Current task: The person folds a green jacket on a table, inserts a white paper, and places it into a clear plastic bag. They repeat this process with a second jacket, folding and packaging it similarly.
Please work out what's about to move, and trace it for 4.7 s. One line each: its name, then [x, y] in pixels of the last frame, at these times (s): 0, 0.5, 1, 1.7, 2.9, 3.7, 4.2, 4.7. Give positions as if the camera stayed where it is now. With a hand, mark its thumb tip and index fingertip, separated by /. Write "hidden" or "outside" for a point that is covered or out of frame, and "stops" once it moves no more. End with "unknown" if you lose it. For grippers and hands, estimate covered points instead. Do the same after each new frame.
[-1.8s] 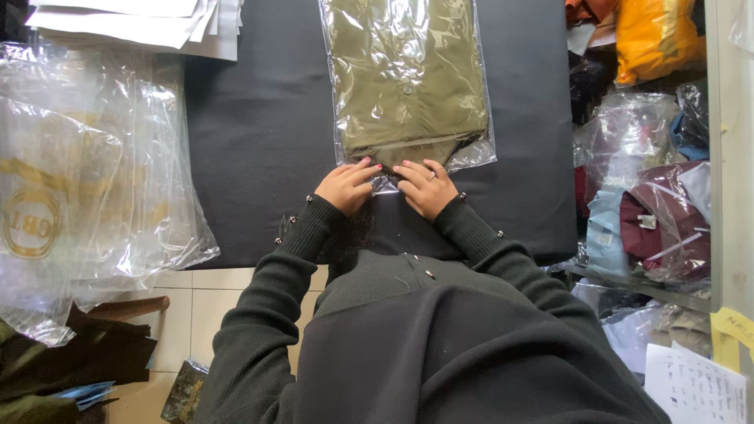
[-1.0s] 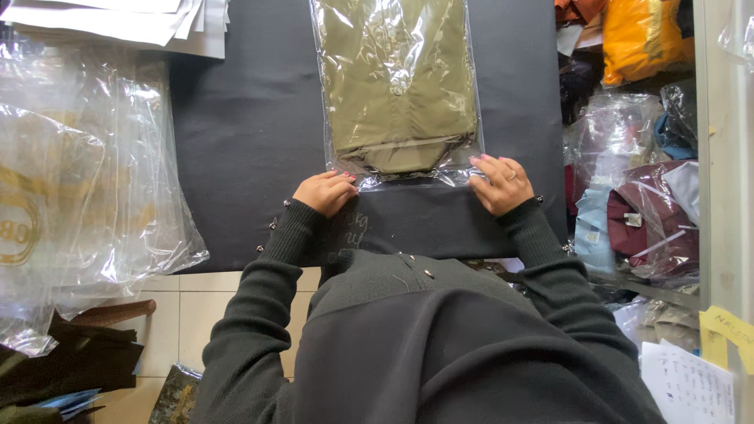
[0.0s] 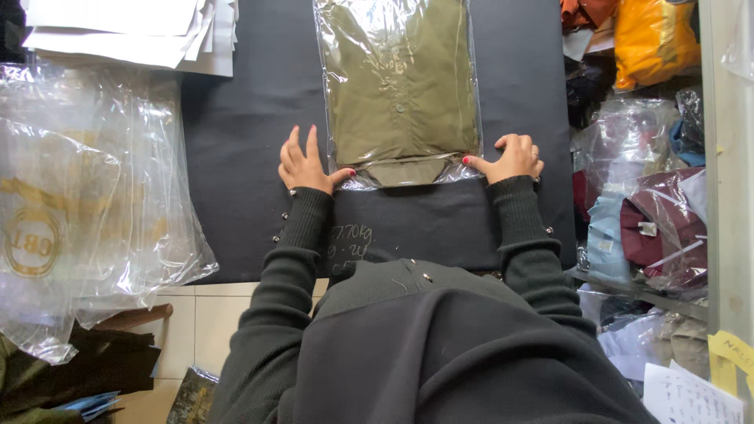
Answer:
folded green jacket in clear plastic bag: [399, 85] [414, 88] [396, 81] [391, 122] [386, 122] [306, 140] outside outside
left hand: [355, 172]/[310, 127] [409, 162]/[417, 156] [268, 97]/[268, 88] [379, 124]/[344, 87] [359, 121]/[338, 100] [180, 226]/[202, 233] outside outside
right hand: [467, 162]/[501, 150] [491, 149]/[488, 152] [495, 129]/[501, 114] [416, 122]/[433, 88] [422, 116]/[432, 89] [460, 97]/[465, 99] [104, 268]/[123, 248] outside

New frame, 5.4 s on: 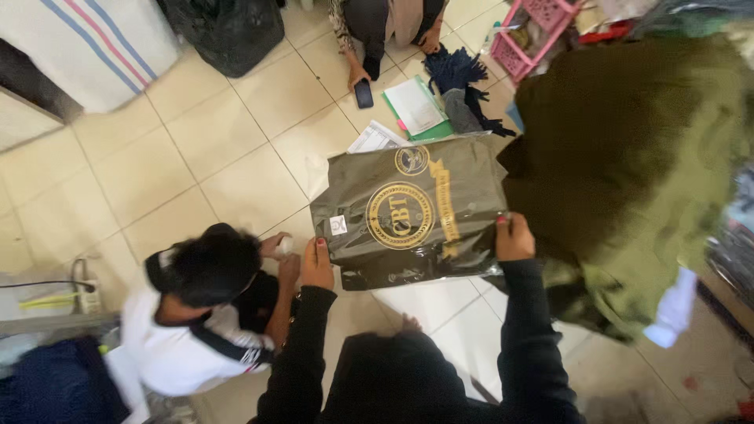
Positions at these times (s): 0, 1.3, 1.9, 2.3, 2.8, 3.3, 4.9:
folded green jacket in clear plastic bag: [410, 212] [345, 152] [401, 151] stops
olive green long-sleeved jacket: [624, 177] [624, 177] [624, 177] [521, 103] [506, 118] [558, 66] outside
left hand: [320, 243]/[326, 242] [335, 154]/[337, 152] [496, 30]/[505, 26] [594, 90]/[598, 88] [566, 112]/[564, 120] outside [730, 218]/outside
right hand: [500, 213]/[507, 211] [348, 148]/[359, 139] [605, 130]/[611, 126] [548, 173]/[560, 193] [560, 197]/[566, 200] [539, 185]/[547, 181] unknown

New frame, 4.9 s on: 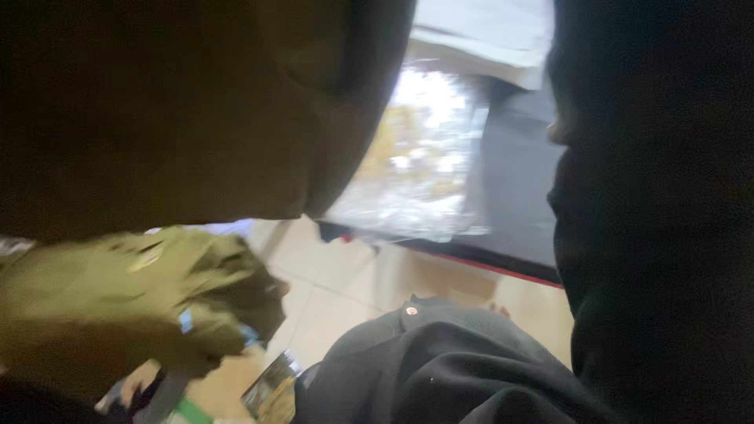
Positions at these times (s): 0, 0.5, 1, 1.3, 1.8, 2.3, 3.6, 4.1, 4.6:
olive green long-sleeved jacket: [188, 112] [553, 171] outside [643, 142] [625, 192] [611, 183] [605, 188] [618, 175] [587, 183]
left hand: [250, 122]/[238, 102] [356, 53]/[354, 29] [516, 32]/[530, 9] [587, 10]/outside [565, 202]/[578, 191] [625, 285]/[640, 281] [454, 244]/[453, 219] [577, 130]/[591, 112] [578, 80]/[575, 73]

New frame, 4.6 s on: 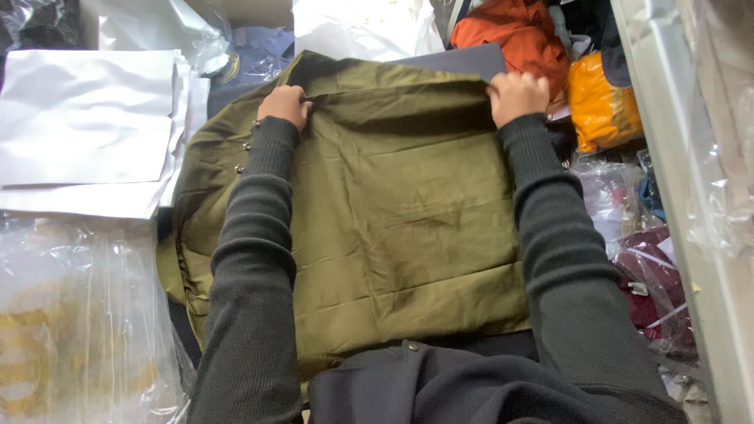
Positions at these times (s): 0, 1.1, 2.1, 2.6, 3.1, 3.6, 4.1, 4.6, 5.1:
olive green long-sleeved jacket: [371, 212] [358, 200] [366, 218] [349, 231] [348, 229] [352, 223] [345, 248] [336, 244] [354, 230]
left hand: [311, 104]/[305, 97] [372, 240]/[370, 212] [263, 329]/[232, 309] [223, 351]/[199, 331] [280, 365]/[277, 347] [277, 403]/[282, 388] outside/[270, 401] outside [286, 301]/[279, 287]
right hand: [491, 92]/[497, 87] [463, 80]/[478, 51] [527, 260]/[548, 254] [527, 267]/[542, 260] [407, 331]/[412, 332] [411, 357]/[408, 344] [331, 421]/[319, 410] [410, 345]/[392, 321] [537, 315]/[525, 307]

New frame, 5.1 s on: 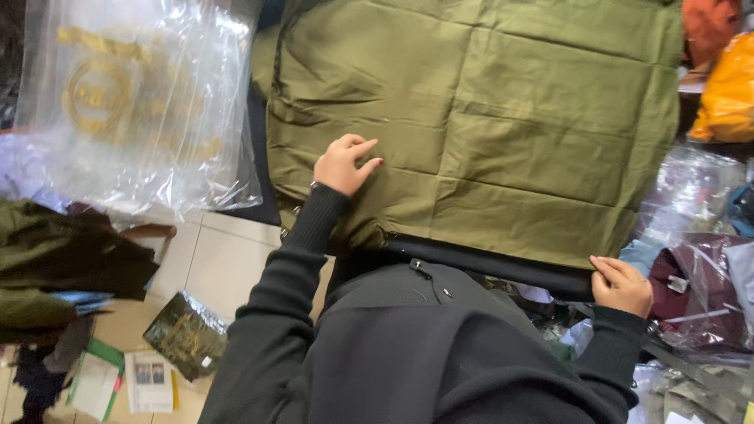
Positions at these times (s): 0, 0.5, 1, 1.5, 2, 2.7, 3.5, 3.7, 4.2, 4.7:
olive green long-sleeved jacket: [457, 124] [459, 115] [459, 115] [459, 115] [459, 115] [459, 115] [459, 115] [459, 115] [539, 118] [516, 118]
white paper insert sheet: outside outside outside outside outside outside [437, 142] [447, 143] [431, 101] [409, 97]
left hand: [376, 159]/[373, 144] [347, 146]/[348, 148] [40, 293]/[49, 286] [84, 163]/[96, 164] [158, 170]/[142, 133] [173, 190]/[170, 166] [260, 116]/[263, 96] [296, 86]/[281, 59] [288, 72]/[272, 47] [303, 82]/[292, 56]
right hand: [602, 270]/[594, 259] [469, 179]/[466, 164] [392, 125]/[399, 125] [609, 173]/[616, 166] [414, 30]/[425, 10] outside [509, 204]/[511, 191] [516, 174]/[528, 169] [484, 148]/[495, 125] [458, 132]/[471, 107]

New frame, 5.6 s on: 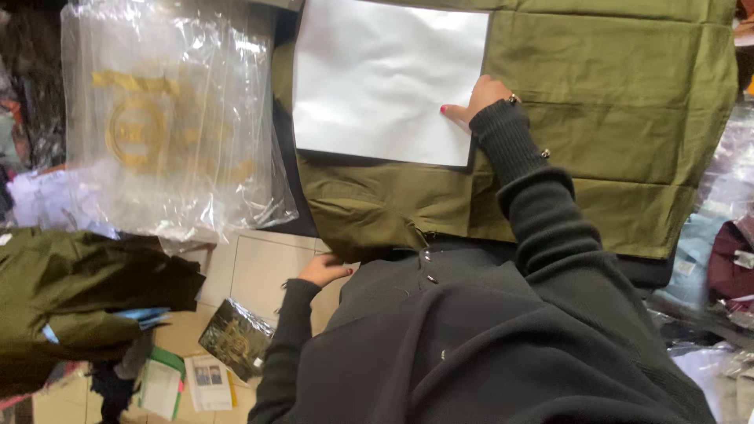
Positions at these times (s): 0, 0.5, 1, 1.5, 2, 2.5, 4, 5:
olive green long-sleeved jacket: [518, 100] [509, 98] [478, 100] [495, 60] [482, 63] [486, 65] [479, 59] [499, 78]
white paper insert sheet: [389, 80] [439, 44] stops
left hand: [349, 272]/[344, 257] [337, 254]/[330, 249] [262, 331]/[265, 313] outside [315, 96]/[300, 89] [314, 93]/[297, 81] [311, 113]/[270, 111] [262, 80]/[214, 64]
right hand: [444, 111]/[488, 93] [434, 142]/[475, 125] [585, 233]/[572, 210] [653, 101]/[661, 102] [657, 98]/[664, 103] [623, 90]/[654, 74] [648, 153]/[680, 149] [441, 88]/[453, 56]

